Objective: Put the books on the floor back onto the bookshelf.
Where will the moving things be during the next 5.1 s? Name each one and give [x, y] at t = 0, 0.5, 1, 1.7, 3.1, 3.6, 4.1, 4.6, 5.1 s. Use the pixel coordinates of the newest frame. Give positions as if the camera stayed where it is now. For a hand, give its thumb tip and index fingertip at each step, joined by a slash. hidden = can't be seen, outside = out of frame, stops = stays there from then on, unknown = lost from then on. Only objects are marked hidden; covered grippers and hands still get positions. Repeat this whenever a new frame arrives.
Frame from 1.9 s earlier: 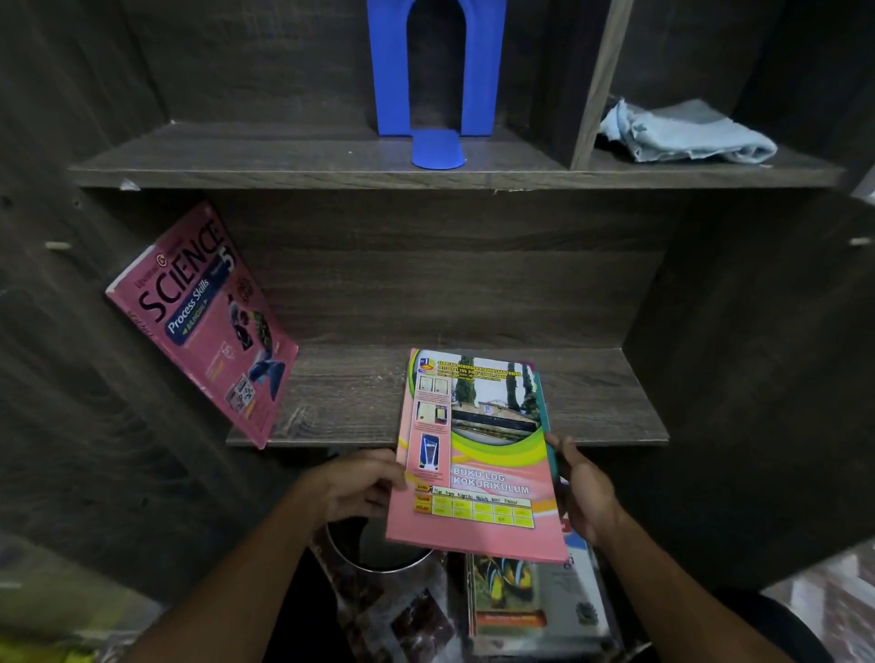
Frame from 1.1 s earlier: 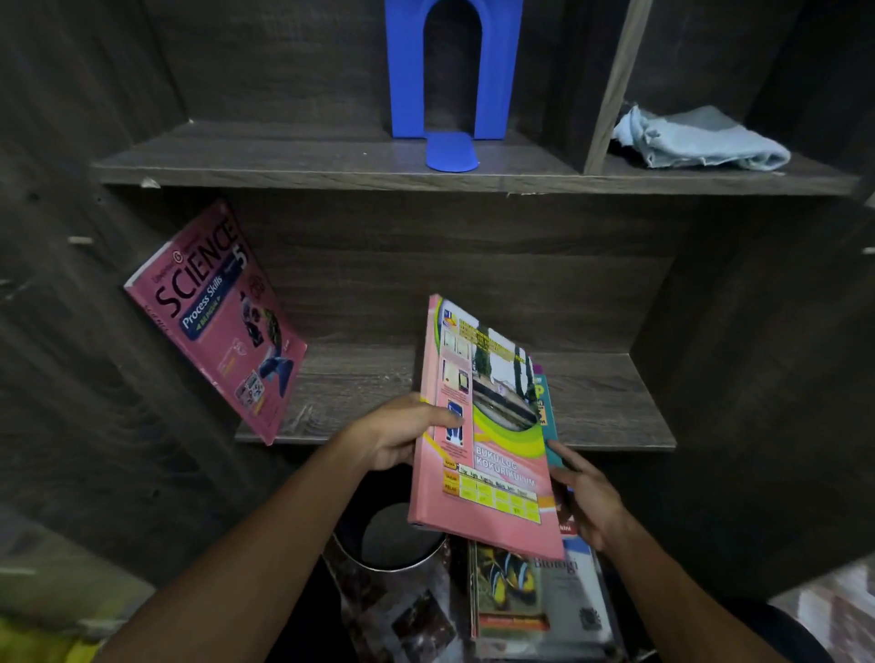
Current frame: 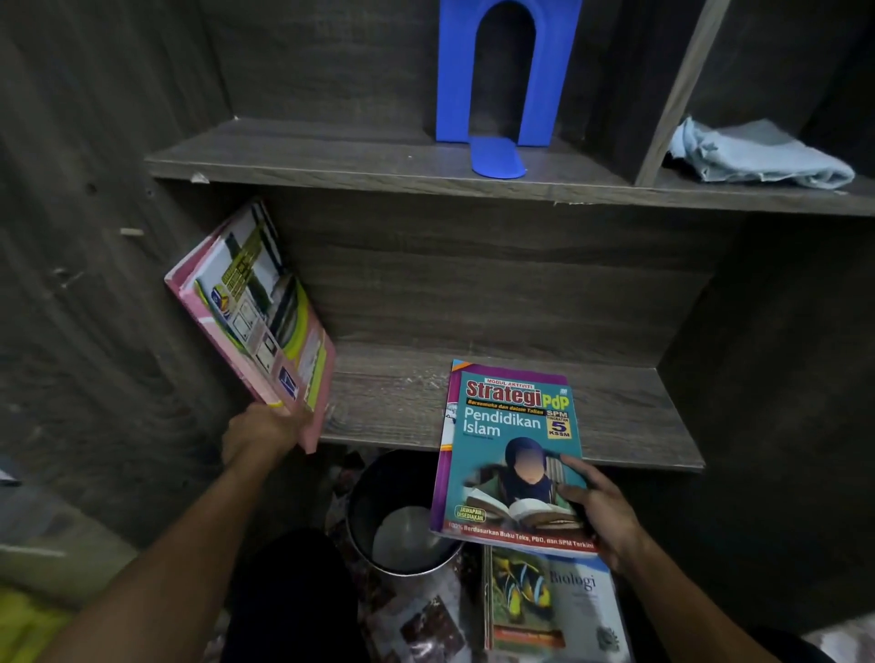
pink hardcover notebook: [262, 320] [268, 313] [207, 290] stops
teal Pendidikan Islam workbook: [514, 458] [515, 458] [529, 455] [531, 473] [323, 321] [306, 345] [281, 320] [283, 326] [216, 306]
purple Buku Nota notebook: [447, 437] [447, 439] [452, 420] [529, 385] [505, 459] stops
left hand: [308, 406]/[283, 432] [317, 418]/[303, 436] [485, 483]/[441, 480] [466, 467]/[468, 465] [331, 377]/[319, 353] [327, 401]/[299, 406] [310, 391]/[292, 412] [308, 372]/[310, 418] [421, 456]/[416, 472]
right hand: [561, 484]/[559, 458] [560, 487]/[558, 458] [560, 489]/[571, 447] [569, 488]/[559, 461] [554, 497]/[548, 481] [553, 499]/[547, 485] [551, 498]/[546, 485] [549, 500]/[544, 487] [552, 504]/[560, 464]

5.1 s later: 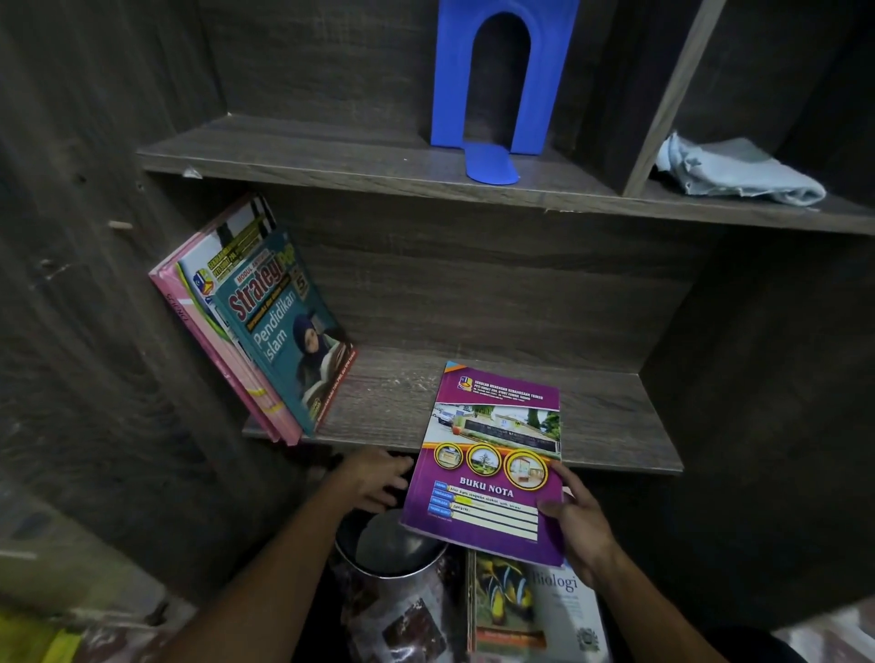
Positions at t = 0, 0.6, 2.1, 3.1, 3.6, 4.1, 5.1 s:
purple Buku Nota notebook: [488, 461] [491, 459] [290, 332] [273, 315] [273, 315] [273, 315] [254, 293]
purple Buku Nota notebook: hidden hidden [490, 458] [490, 458] [461, 461] [313, 363] [227, 294]
left hand: [408, 457]/[403, 474] [433, 458]/[434, 463] [313, 396]/[287, 408] [444, 476]/[439, 482] [423, 409]/[419, 391] [346, 331]/[341, 309] [269, 365]/[249, 311]
right hand: [537, 506]/[545, 466] [549, 489]/[555, 460] [540, 485]/[544, 462] [540, 491]/[547, 459] [526, 484]/[525, 444] [354, 444]/[378, 388] [271, 389]/[283, 374]

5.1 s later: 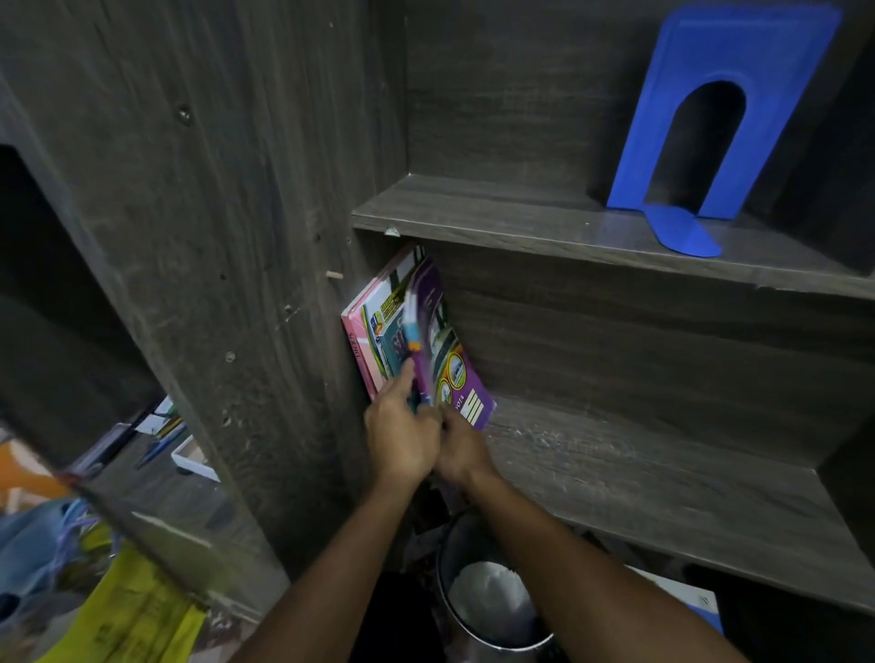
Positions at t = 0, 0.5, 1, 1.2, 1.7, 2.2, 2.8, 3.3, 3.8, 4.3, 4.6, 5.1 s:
pink hardcover notebook: [375, 325] [375, 325] [375, 325] [375, 325] [375, 325] [375, 325] [375, 325] [375, 325] [368, 331] [379, 350] [378, 351] [377, 333]
teal Pendidikan Islam workbook: [392, 342] [423, 335] [427, 355] [390, 359] [367, 384] [368, 404] [432, 422] [429, 368] [430, 366] [433, 367] [431, 366] [430, 390]
purple Buku Nota notebook: [427, 342] [468, 345] [464, 345] [420, 341] [383, 349] stops
purple Buku Nota notebook: [448, 358] [480, 363] [476, 370] [440, 350] [400, 297] stops
left hand: [422, 407]/[409, 353] [432, 377]/[384, 323] [420, 356]/[413, 353] [371, 382]/[375, 368] [357, 379]/[361, 364] [360, 397]/[369, 373] [424, 410]/[426, 395] [394, 373]/[370, 318] [383, 377]/[355, 309] [371, 360]/[348, 293] [371, 360]/[356, 295] [389, 372]/[363, 296]
right hand: [414, 428]/[422, 413] [442, 416]/[439, 413] [447, 436]/[436, 432] [417, 426]/[413, 399] [385, 496]/[406, 396] [366, 566]/[385, 451] [421, 574]/[437, 459] [417, 457]/[431, 410] [402, 457]/[426, 400] [396, 460]/[431, 402] [389, 460]/[427, 401] [415, 365]/[406, 303]

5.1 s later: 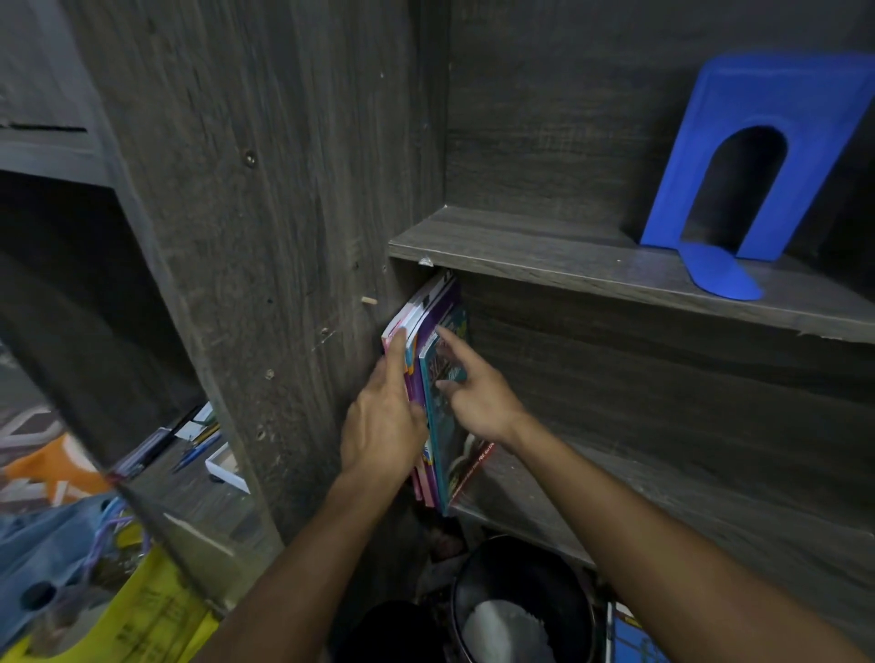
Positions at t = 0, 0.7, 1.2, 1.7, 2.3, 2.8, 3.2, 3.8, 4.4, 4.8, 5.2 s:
pink hardcover notebook: [406, 358] [398, 418] [391, 446] [319, 544] [297, 569] [337, 547] [399, 460] [412, 379] [395, 373] [388, 377] [389, 392]
teal Pendidikan Islam workbook: [454, 417] [457, 421] [457, 436] [544, 516] stops
purple Buku Nota notebook: [414, 383] [413, 405] [412, 422] [409, 441] [411, 436] [438, 435] [454, 427] [441, 418] [416, 407] [403, 386] [405, 393]
purple Buku Nota notebook: [431, 325] [425, 392] [424, 411] [423, 432] [436, 436] [457, 431] [466, 430] [453, 430] [441, 432] [434, 365] [427, 317]
pink Science book: [388, 339] [388, 339] [388, 339] [397, 387] [397, 430] [427, 436] [443, 427] [432, 411] [407, 400] [396, 380] [398, 394]
left hand: [415, 396]/[395, 321] [395, 386]/[367, 375] [374, 418]/[376, 411] [298, 508]/[292, 478] [296, 560]/[290, 499] [328, 552]/[319, 512] [370, 452]/[363, 434] [409, 395]/[395, 399] [395, 438]/[408, 438] [422, 438]/[421, 452] [446, 467]/[450, 493]
right hand: [441, 391]/[435, 329] [433, 388]/[405, 309] [425, 375]/[405, 324] [391, 363]/[391, 322] [374, 357]/[391, 314] [422, 358]/[423, 315] [443, 362]/[439, 320] [431, 372]/[431, 329] [402, 375]/[408, 318] [411, 403]/[420, 349] [448, 429]/[445, 387]

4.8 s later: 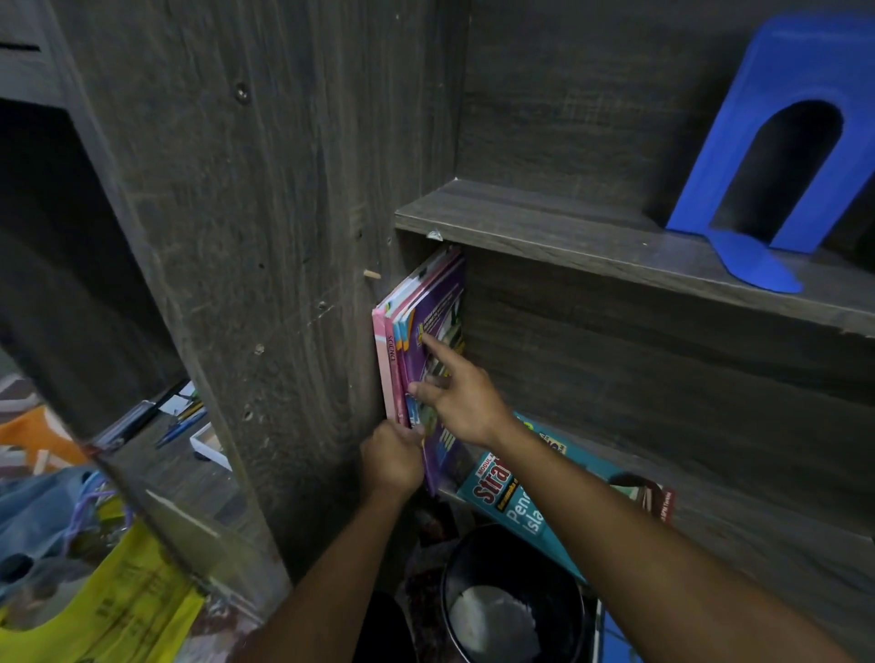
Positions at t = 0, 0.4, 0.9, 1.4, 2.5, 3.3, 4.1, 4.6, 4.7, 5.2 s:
pink hardcover notebook: [388, 358] [408, 437] stops
teal Pendidikan Islam workbook: [547, 499] [547, 499] [573, 500] [511, 404] [450, 375] stops
purple Buku Nota notebook: [437, 349] [434, 291] stops
pink Science book: [396, 362] [417, 430] stops
left hand: [420, 424]/[418, 438] [444, 455]/[447, 481] [501, 487]/[493, 494] [493, 394]/[495, 379] [426, 359]/[412, 303] [428, 383]/[416, 352] [440, 461]/[434, 433] [596, 634]/[593, 611] outside/[628, 651] outside
right hand: [411, 387]/[422, 331] [448, 416]/[446, 372] [542, 557]/[541, 501] [477, 478]/[518, 417] [432, 475]/[449, 409] [435, 468]/[441, 418] [466, 475]/[465, 445] [646, 650]/[643, 599] outside/[683, 639] outside

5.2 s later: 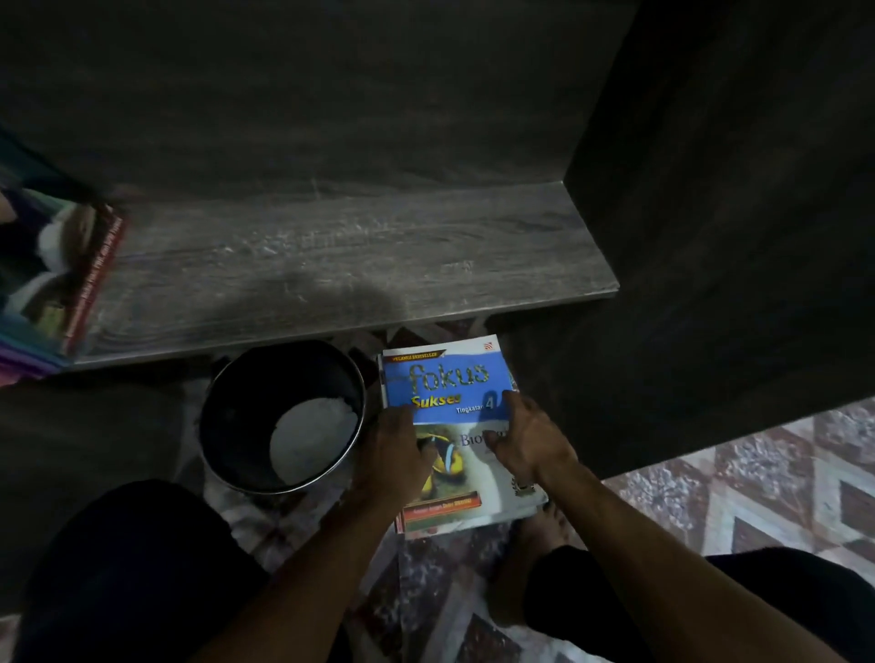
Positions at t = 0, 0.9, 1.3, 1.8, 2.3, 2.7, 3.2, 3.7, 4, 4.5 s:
stack of books with Fokus Biologi cover: [459, 437] [463, 435] [470, 439] [490, 483] [495, 434] [455, 306] [432, 296] [431, 300] [428, 303] [421, 304]
left hand: [430, 442]/[412, 411] [443, 424]/[413, 426] [440, 433]/[420, 422] [454, 469]/[435, 466] [446, 424]/[417, 413] [420, 297]/[396, 308] [402, 280]/[363, 292] [386, 289]/[332, 304] [384, 297]/[318, 305] [369, 311]/[322, 311]
right hand: [487, 433]/[501, 394] [488, 433]/[503, 435] [489, 437]/[491, 431] [527, 469]/[522, 470] [552, 427]/[543, 433] [493, 306]/[496, 306] [466, 301]/[474, 301] [471, 299]/[501, 277] [475, 300]/[492, 280] [507, 292]/[500, 289]

